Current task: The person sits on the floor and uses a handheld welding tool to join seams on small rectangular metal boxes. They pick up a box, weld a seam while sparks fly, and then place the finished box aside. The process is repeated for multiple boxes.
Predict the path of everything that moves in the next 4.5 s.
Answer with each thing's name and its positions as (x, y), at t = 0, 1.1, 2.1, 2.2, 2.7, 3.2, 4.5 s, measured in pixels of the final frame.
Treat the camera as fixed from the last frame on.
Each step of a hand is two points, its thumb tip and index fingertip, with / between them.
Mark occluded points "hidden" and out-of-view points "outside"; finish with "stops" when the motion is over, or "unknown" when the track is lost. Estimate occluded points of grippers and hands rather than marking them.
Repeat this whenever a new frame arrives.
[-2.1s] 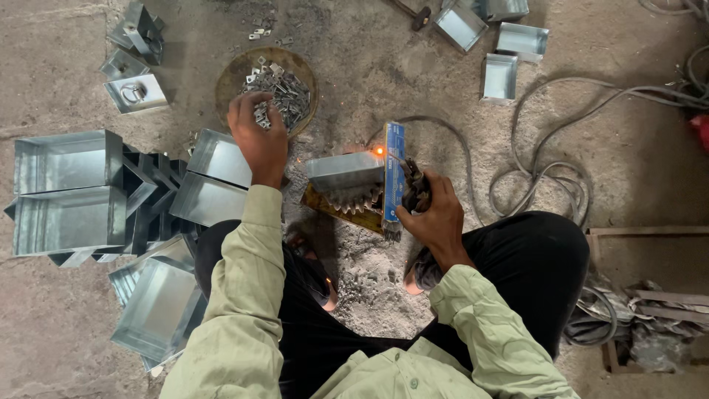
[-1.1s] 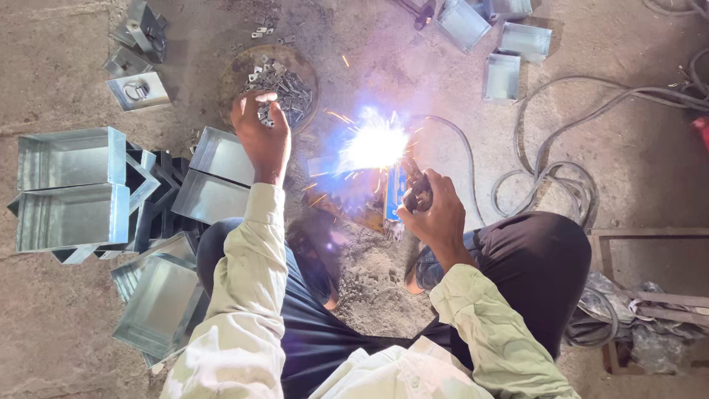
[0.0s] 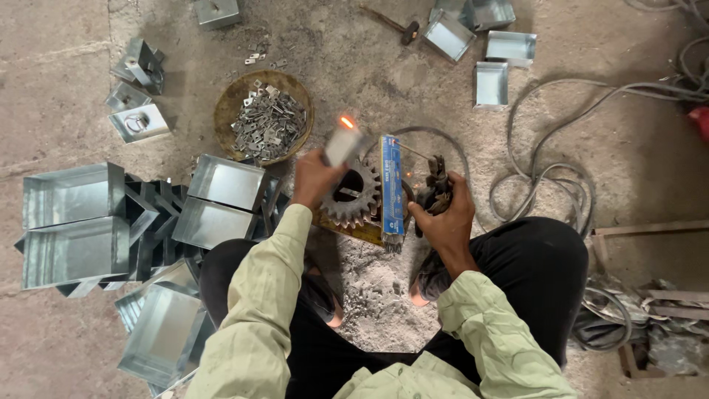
handheld welding electrode holder: (436, 191) (409, 202) (406, 200) (407, 199) (415, 193) (426, 192) (418, 193)
small rectangular metal box: (341, 147) (338, 169) (338, 167) (338, 166) (335, 164) (344, 182) (355, 182)
left hand: (343, 168)/(330, 161) (338, 167)/(341, 171) (337, 168)/(342, 170) (337, 168)/(343, 170) (340, 171)/(336, 171) (351, 175)/(348, 171) (343, 170)/(345, 157)
right hand: (411, 202)/(443, 174) (397, 222)/(416, 184) (396, 221)/(414, 183) (396, 222)/(414, 183) (400, 213)/(423, 180) (408, 209)/(433, 178) (405, 214)/(428, 176)

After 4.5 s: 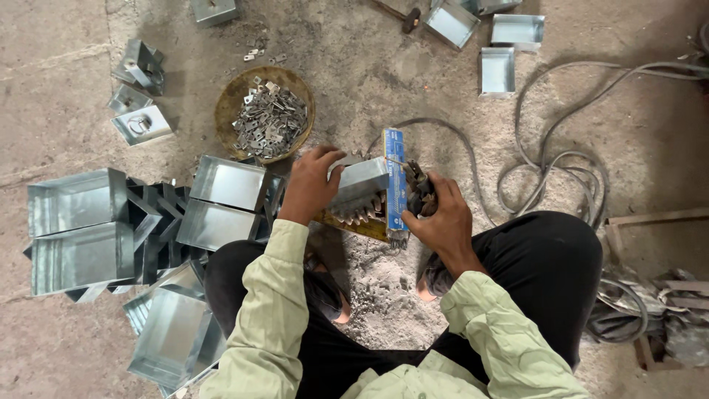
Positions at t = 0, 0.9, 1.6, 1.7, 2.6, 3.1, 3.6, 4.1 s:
small rectangular metal box: (354, 181) (347, 179) (347, 179) (347, 179) (355, 165) (340, 167) stops
left hand: (342, 168)/(344, 156) (325, 156)/(328, 149) (323, 158)/(325, 147) (322, 160)/(325, 148) (355, 180)/(340, 163) (339, 164)/(337, 168) stops

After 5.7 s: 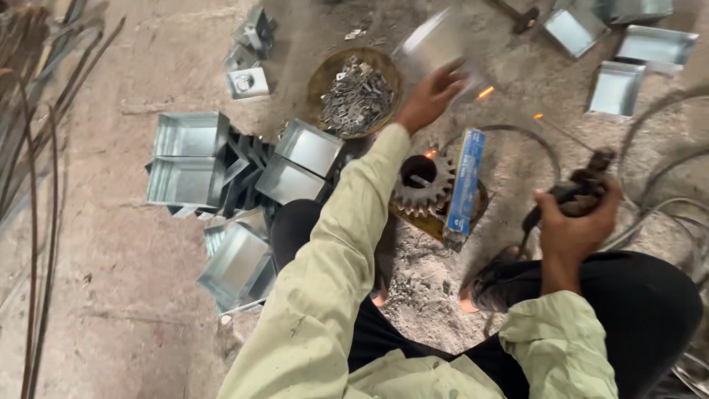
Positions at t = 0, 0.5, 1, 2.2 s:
handheld welding electrode holder: (578, 193) (523, 195) (490, 198) (502, 188)
small rectangular metal box: (440, 53) (511, 50) stops
small rectangular metal box: (308, 147) (291, 160) (272, 159) (358, 101)
left hand: (455, 90)/(454, 76) (290, 147)/(278, 145) (310, 150)/(300, 148) (347, 133)/(336, 111)
right hand: (537, 196)/(584, 183) (492, 199)/(531, 183) (463, 208)/(500, 184) (474, 194)/(512, 174)

